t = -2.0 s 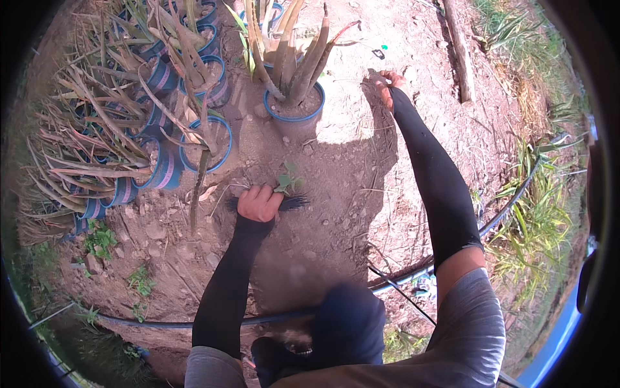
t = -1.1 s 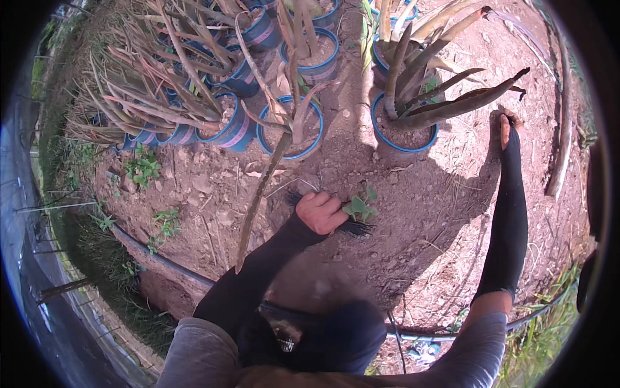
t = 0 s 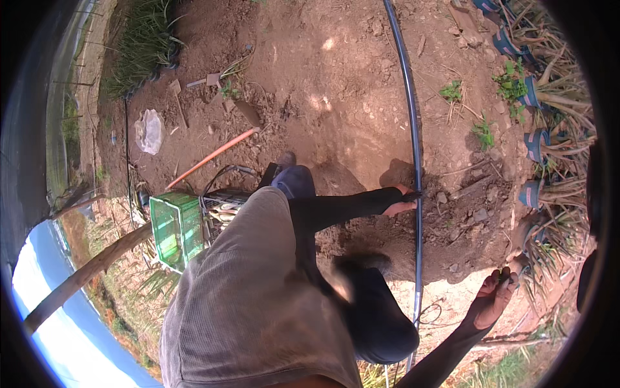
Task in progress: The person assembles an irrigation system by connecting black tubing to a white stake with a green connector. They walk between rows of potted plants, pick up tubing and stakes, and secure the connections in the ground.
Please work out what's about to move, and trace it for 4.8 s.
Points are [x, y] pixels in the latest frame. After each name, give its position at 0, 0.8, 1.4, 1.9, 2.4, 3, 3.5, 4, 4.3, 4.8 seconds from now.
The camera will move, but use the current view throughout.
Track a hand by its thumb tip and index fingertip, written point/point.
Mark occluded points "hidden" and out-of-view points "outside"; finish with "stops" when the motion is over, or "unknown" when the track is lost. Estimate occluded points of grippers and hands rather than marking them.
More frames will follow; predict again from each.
bundle of black wire ties: [411, 197] [160, 195] [121, 224] [109, 222] [94, 187] [70, 137] [65, 133] [72, 115] [77, 104] [78, 100]
black plastic sprinkler frame: [504, 279] [148, 150] [106, 196] [104, 215] [93, 175] [70, 126] [66, 123] [73, 109] hidden hidden
small green sprinkler insert: hidden [143, 158] [98, 206] [96, 222] [75, 172] [65, 127] [60, 130] hidden hidden hidden
left hand: [415, 207]/[410, 203] [162, 193]/[172, 195] [118, 218]/[124, 213] [105, 216]/[109, 213] [91, 180]/[97, 178] [67, 130]/[71, 128] [63, 128]/[66, 129] [73, 110]/[76, 112] [77, 102]/[82, 103] [80, 97]/[83, 99]
right hand: [504, 282]/[507, 274] [147, 149]/[148, 143] [107, 196]/[109, 193] [103, 211]/[106, 210] [94, 173]/[96, 173] [72, 120]/[72, 119] [68, 125]/[69, 119] [75, 112]/[77, 109] [84, 107]/[87, 100] [89, 100]/[92, 96]

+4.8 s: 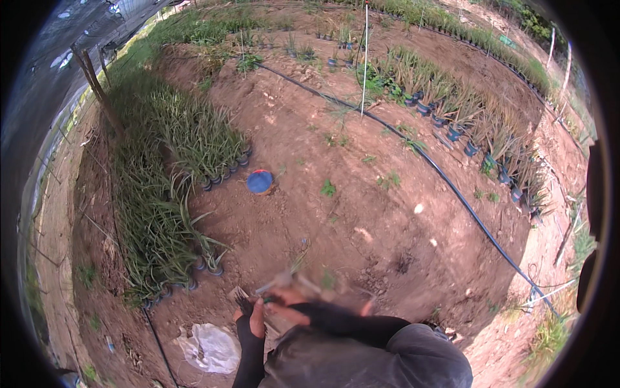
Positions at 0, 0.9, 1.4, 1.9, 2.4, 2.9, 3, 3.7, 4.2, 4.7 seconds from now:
black plastic sprinkler frame: hidden [278, 290] [271, 296] [260, 300] [266, 301] [269, 307] [269, 306] [266, 310] [261, 305] [261, 303]
small green sprinkler insert: hidden hidden hidden [278, 297] [276, 295] [275, 300] [274, 301] [266, 308] [259, 306] [260, 302]
right hand: [269, 306]/[266, 299] [273, 298]/[272, 294] [272, 303]/[269, 298] [282, 293]/[276, 293] [280, 293]/[274, 288] [277, 293]/[271, 294] [276, 294]/[271, 295] [271, 302]/[270, 302] [267, 301]/[262, 300] [266, 297]/[258, 294]

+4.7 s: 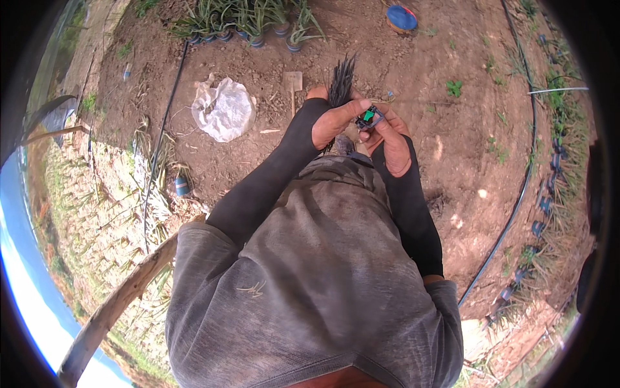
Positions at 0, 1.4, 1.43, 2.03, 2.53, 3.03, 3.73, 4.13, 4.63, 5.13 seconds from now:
bundle of black wire ties: [340, 91] [211, 175] [203, 180] [156, 192] [150, 185] [161, 182] [167, 193] [168, 200] [168, 205] [171, 200]
black plastic sprinkler frame: [368, 118] [229, 166] [220, 168] [167, 183] [160, 172] [166, 161] [168, 171] [168, 175] [169, 181] [172, 176]
small green sprinkler insert: [368, 116] [227, 165] [220, 170] [167, 185] [167, 175] [166, 162] [168, 173] [166, 176] [168, 181] [171, 176]
left hand: [365, 102]/[359, 109] [217, 169]/[225, 167] [205, 171]/[215, 167] [157, 185]/[165, 185] [151, 179]/[159, 175] [163, 172]/[167, 162] [170, 183]/[173, 174] [169, 189]/[172, 182] [171, 194]/[170, 186] [176, 188]/[175, 181]
right hand: [379, 117]/[370, 105] [232, 164]/[233, 160] [222, 165]/[223, 161] [168, 183]/[169, 179] [165, 171]/[165, 167] [171, 162]/[166, 156] [171, 176]/[161, 166] [163, 168]/[162, 164] [173, 179]/[164, 172] [176, 177]/[166, 170]

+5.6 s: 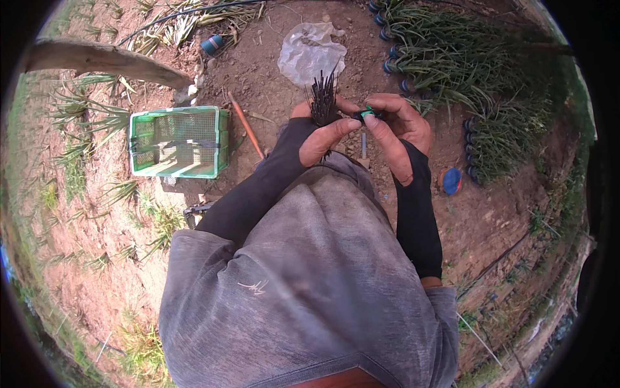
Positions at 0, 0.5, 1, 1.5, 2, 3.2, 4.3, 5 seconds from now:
bundle of black wire ties: [324, 106] [328, 111] [337, 122] [343, 127] [330, 127] [284, 87] [326, 60] [341, 68]
black plastic sprinkler frame: [367, 115] [363, 111] [376, 120] [371, 133] [354, 118] [300, 85] [335, 61] [351, 65]
small green sprinkler insert: [367, 113] [363, 109] [378, 118] [372, 128] hidden hidden hidden [362, 74]
left hand: [356, 121]/[353, 113] [352, 118]/[352, 115] [360, 129]/[361, 128] [367, 134]/[358, 145] [346, 115]/[338, 130] [295, 85]/[292, 92] [333, 60]/[329, 63] [348, 63]/[347, 66]
right hand: [369, 120]/[373, 105] [375, 117]/[376, 101] [388, 114]/[381, 108] [382, 125]/[373, 125] [366, 118]/[357, 110] [312, 153]/[316, 143] [319, 114]/[319, 113] [363, 76]/[363, 74]

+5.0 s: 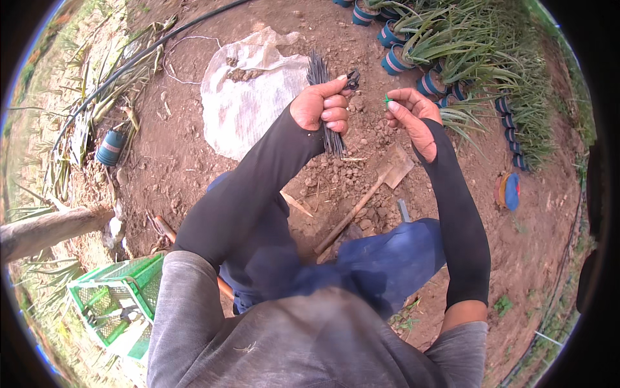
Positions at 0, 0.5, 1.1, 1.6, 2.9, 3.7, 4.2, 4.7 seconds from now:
bundle of black wire ties: [325, 103] [320, 94] [317, 89] [316, 82] [330, 99] [330, 96] [337, 93] [344, 98]
black plastic sprinkler frame: [352, 81] [357, 90] [353, 87] [357, 85] [378, 106] [374, 107] [377, 106] [380, 117]
small green sprinkler insert: [387, 99] [360, 113] [361, 103] [381, 95] [377, 105] [373, 107] [377, 106] [377, 117]
left hand: [341, 80]/[341, 91] [346, 84]/[347, 101] [347, 89]/[347, 102] [348, 98]/[342, 88] [361, 103]/[359, 112] [359, 109]/[356, 121] [372, 118]/[360, 129] [370, 130]/[367, 122]
right hand: [392, 103]/[390, 97] [369, 119]/[370, 115] [366, 109]/[369, 100] [382, 101]/[383, 82] [381, 113]/[382, 97] [382, 115]/[378, 87] [385, 115]/[390, 97] [393, 128]/[394, 113]

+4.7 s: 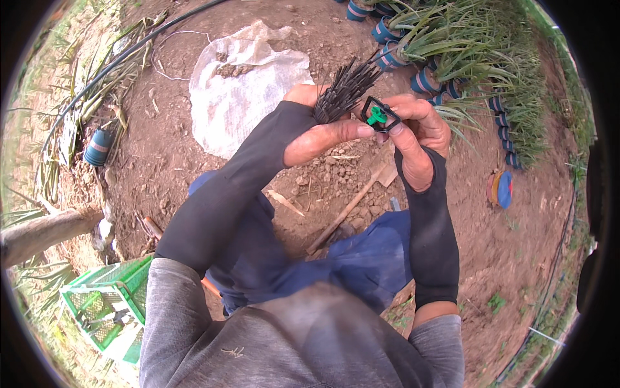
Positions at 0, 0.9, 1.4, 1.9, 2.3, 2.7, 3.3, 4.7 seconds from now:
bundle of black wire ties: [341, 95] [345, 102] [351, 110] [348, 109] [350, 113] [347, 111] [339, 98] [321, 84]
left hand: [369, 130]/[365, 120] [370, 138]/[358, 121] [365, 134]/[348, 118] [359, 128]/[353, 113] [362, 133]/[349, 120] [367, 133]/[364, 116] [370, 124]/[359, 104] [365, 113]/[358, 108]
right hand: [394, 128]/[394, 112] [387, 125]/[384, 106] [386, 128]/[386, 108] [383, 123]/[385, 105] [387, 127]/[381, 107] [389, 131]/[384, 110] [389, 122]/[385, 99] [389, 121]/[389, 99]

